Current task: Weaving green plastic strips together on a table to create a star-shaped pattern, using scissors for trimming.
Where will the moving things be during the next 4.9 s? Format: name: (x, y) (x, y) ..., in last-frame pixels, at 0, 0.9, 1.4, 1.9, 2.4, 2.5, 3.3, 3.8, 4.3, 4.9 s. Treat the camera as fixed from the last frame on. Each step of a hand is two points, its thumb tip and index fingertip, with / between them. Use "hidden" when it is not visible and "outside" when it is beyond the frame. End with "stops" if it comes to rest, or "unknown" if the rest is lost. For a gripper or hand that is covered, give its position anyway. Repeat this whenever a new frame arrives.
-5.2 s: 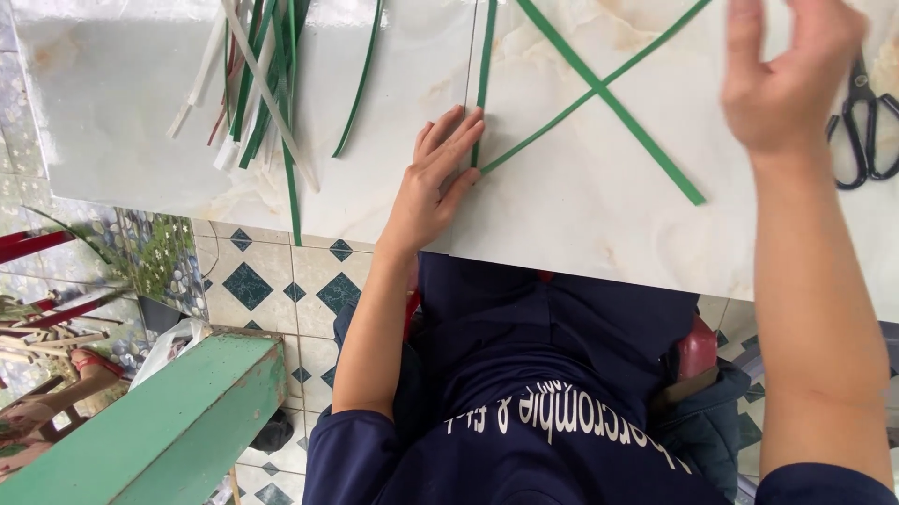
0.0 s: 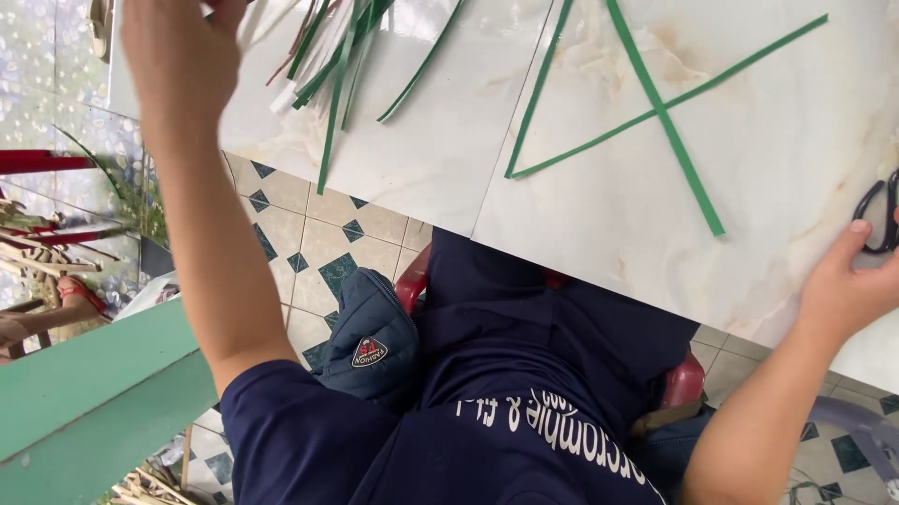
green plastic strip: hidden hidden (878, 215) (833, 144) (798, 142) (791, 142) stops
left hand: outside (419, 111)/(444, 116) (739, 290)/(740, 295) (611, 241)/(615, 241) stops

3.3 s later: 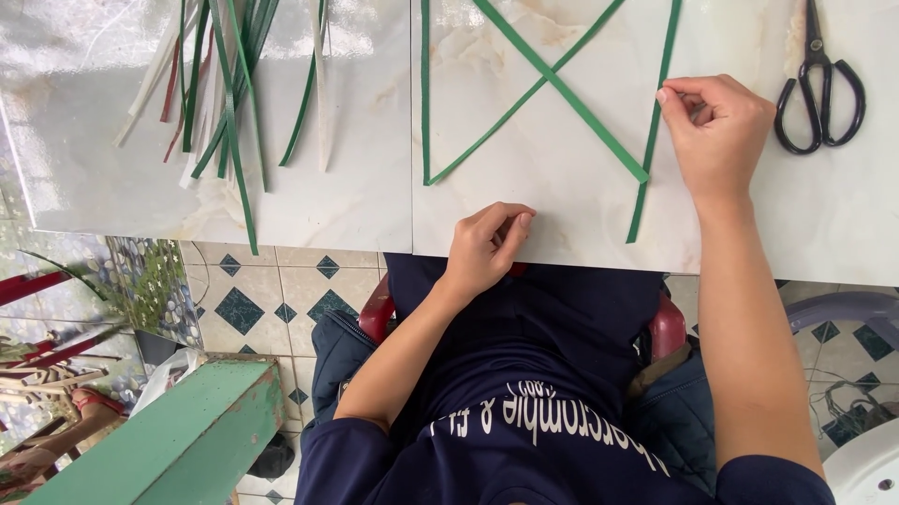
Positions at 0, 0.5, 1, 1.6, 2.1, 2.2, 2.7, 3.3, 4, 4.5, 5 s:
green plastic strip: (546, 72) (546, 72) (546, 72) (546, 72) (546, 72) (546, 72) (546, 72) (547, 71) (523, 41) outside outside
green plastic strip: (664, 76) (659, 81) (660, 82) (651, 85) (640, 86) (636, 87) (636, 89) (592, 89) stops
left hand: (524, 218)/(531, 219) (523, 219)/(530, 220) (523, 219)/(530, 220) (523, 220)/(530, 221) (523, 221)/(529, 219) (522, 220)/(529, 220) (521, 220)/(528, 219) (443, 158)/(469, 155) (287, 181)/(293, 164) (181, 97)/(169, 86) (226, 82)/(234, 97)
right hand: (667, 88)/(666, 88) (665, 96)/(666, 93) (672, 94)/(672, 93) (676, 91)/(672, 92) (674, 89)/(672, 91) (674, 90)/(672, 91) (675, 89)/(672, 90) (586, 120)/(585, 103) (597, 105)/(591, 91) (613, 114)/(616, 103) (636, 101)/(648, 84)

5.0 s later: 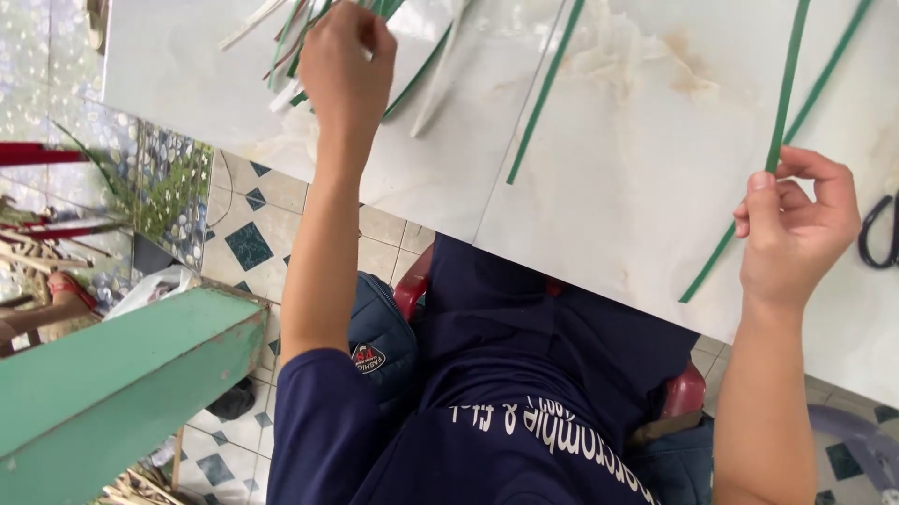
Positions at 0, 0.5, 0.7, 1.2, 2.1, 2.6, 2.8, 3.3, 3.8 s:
green plastic strip: (792, 56) (680, 95) (650, 99) (658, 106) (649, 135) (647, 134) (653, 133) (649, 133) (634, 134)
green plastic strip: (377, 17) (642, 129) (627, 126) (641, 127) (641, 130) (644, 131) (645, 130) (647, 129) (637, 124)
left hand: (372, 29)/(374, 45) (589, 177)/(588, 188) (593, 161)/(592, 155) (600, 169)/(602, 166) (636, 162)/(627, 163) (638, 160)/(632, 161) (637, 162)/(636, 163) (646, 181)/(636, 185) (645, 124)/(669, 110)
right hand: (760, 174)/(778, 162) (713, 171)/(716, 157) (689, 165)/(689, 149) (668, 171)/(670, 159) (638, 197)/(634, 210) (627, 197)/(629, 205) (625, 201)/(632, 207) (621, 208)/(630, 215) (591, 242)/(599, 249)

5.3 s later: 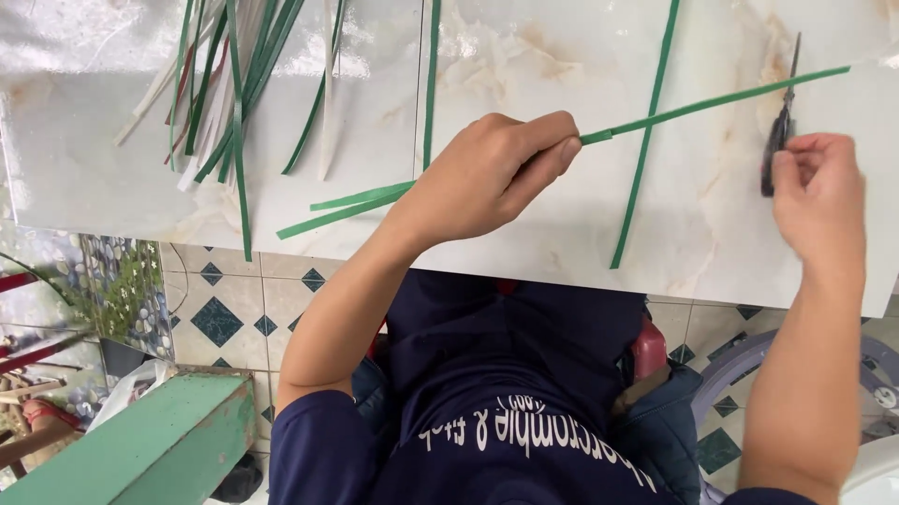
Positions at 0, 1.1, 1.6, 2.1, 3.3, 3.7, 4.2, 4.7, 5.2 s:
black scissors: (781, 123) (607, 189) (589, 149) (765, 105) (756, 101) stops
green plastic strip: (464, 168) (436, 181) (417, 155) (332, 180) (556, 115) (567, 103) (560, 88) (546, 105) (538, 109)
green plastic strip: (562, 144) (516, 163) (419, 154) (334, 179) (555, 109) (545, 113) (540, 115) (527, 96) (523, 107)
left hand: (571, 147)/(548, 173) (566, 148)/(544, 180) (545, 104)/(513, 133) (419, 73)/(418, 115) (552, 109)/(552, 121) (538, 111)/(545, 124) (533, 122)/(530, 128) (518, 97)/(513, 101) (543, 193)/(516, 145)
right hand: (787, 157)/(799, 147) (584, 208)/(593, 231) (569, 156)/(591, 207) (752, 135)/(767, 136) (565, 148)/(568, 154) (579, 141)/(582, 146) (585, 112)/(580, 107) (561, 133)/(560, 131) (548, 128)/(539, 109)

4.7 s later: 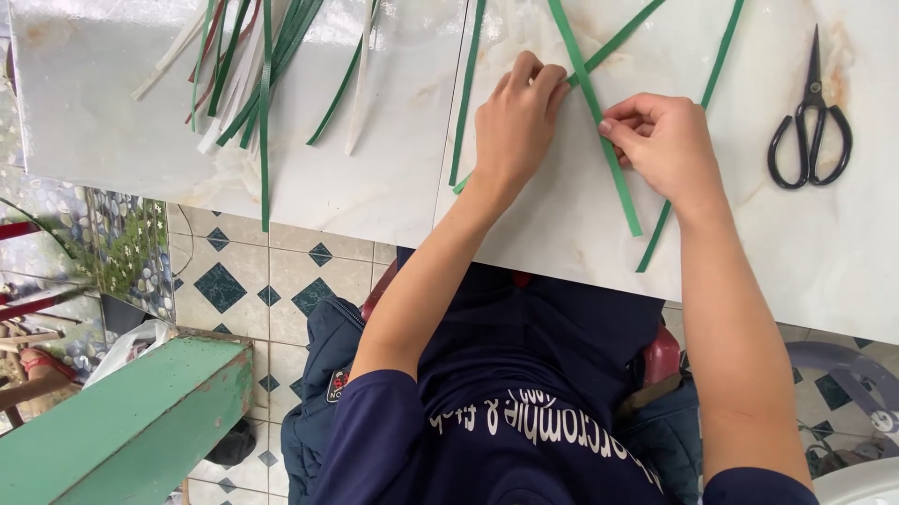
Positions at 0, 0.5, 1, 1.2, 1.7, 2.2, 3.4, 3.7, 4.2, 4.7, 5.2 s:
green plastic strip: (705, 104) (705, 104) (705, 104) (705, 104) (705, 104) (705, 104) (684, 113) (669, 113) stops
green plastic strip: (567, 84) (563, 96) (559, 97) (558, 98) stops
left hand: (562, 84)/(555, 88) (576, 187)/(554, 135) (578, 188)/(554, 132) (577, 188)/(557, 133) (462, 180)/(459, 139) (458, 171)/(455, 137) (463, 167)/(469, 159) (463, 167)/(469, 159) (463, 167)/(469, 157) (431, 205)/(425, 159) (494, 209)/(487, 185)
right hand: (603, 127)/(602, 124) (589, 120)/(582, 99) (591, 118)/(581, 101) (591, 120)/(580, 101) (596, 121)/(587, 102) (596, 122)/(584, 104) (525, 50)/(512, 7) (525, 48)/(533, 43) (573, 31)/(592, 65) (748, 169)/(744, 147) (666, 136)/(679, 167)

